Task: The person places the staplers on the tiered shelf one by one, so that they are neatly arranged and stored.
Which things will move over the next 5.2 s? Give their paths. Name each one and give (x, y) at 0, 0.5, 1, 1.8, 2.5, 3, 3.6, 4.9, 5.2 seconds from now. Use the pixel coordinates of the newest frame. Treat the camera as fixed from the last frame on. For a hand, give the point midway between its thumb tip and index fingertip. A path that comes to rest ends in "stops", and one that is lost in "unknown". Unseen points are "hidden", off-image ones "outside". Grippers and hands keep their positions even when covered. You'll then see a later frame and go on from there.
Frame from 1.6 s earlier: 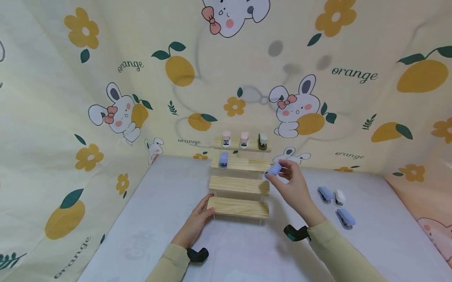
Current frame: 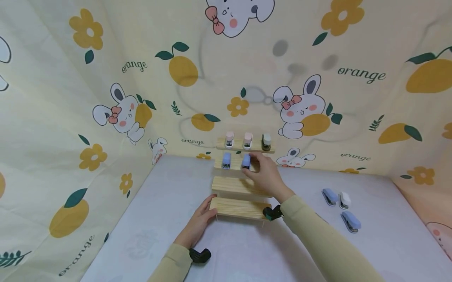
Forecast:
blue mini stapler: (351, 222) (351, 222) (351, 222) (351, 222) (350, 220) (351, 221) (350, 223) (308, 191) (296, 182)
right hand: (250, 161) (252, 162) (282, 178) (343, 206) (347, 214) (349, 216) (350, 219) (309, 189) (297, 179)

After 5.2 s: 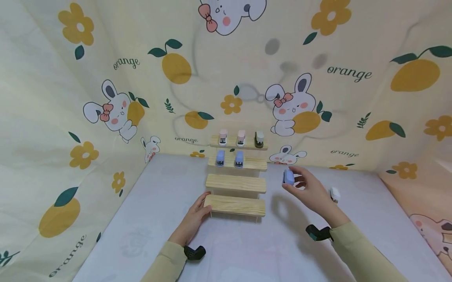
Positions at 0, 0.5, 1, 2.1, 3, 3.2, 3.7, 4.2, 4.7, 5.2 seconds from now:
blue mini stapler: (288, 178) (270, 166) (259, 162) stops
blue mini stapler: (320, 191) (320, 191) (320, 191) (320, 191) (320, 191) (320, 191) (320, 189) (314, 192) (313, 194) (308, 197)
right hand: (289, 176) (272, 164) (261, 161) (273, 165) (311, 182) (315, 183) (315, 185) (311, 189) (311, 192) (308, 194)

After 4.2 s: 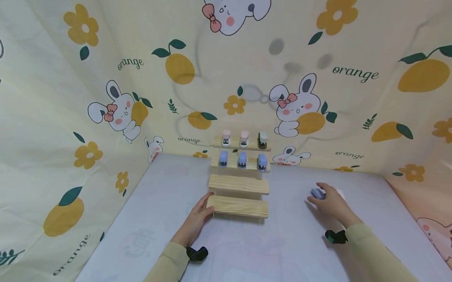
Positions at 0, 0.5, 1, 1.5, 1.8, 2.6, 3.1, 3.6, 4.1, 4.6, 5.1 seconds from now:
blue mini stapler: (318, 193) (317, 196) (312, 199) (299, 195) (289, 194) (250, 189) (228, 183) (221, 179) stops
right hand: (315, 191) (315, 194) (312, 195) (300, 193) (290, 194) (250, 188) (231, 184) (224, 180) (228, 183) (248, 190) (285, 190)

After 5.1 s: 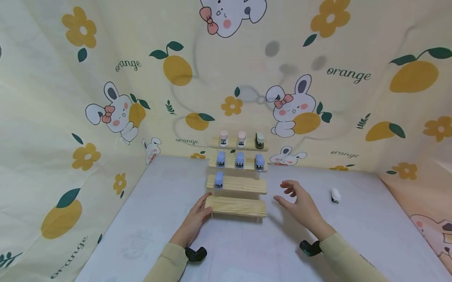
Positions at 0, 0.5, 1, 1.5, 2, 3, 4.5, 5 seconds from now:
white mini stapler: (335, 196) (335, 196) (335, 196) (334, 193) (332, 195) (311, 196) (250, 188) (242, 180)
right hand: (282, 190) (313, 188) (331, 187) (331, 189) (333, 192) (312, 193) (250, 187) (245, 180)

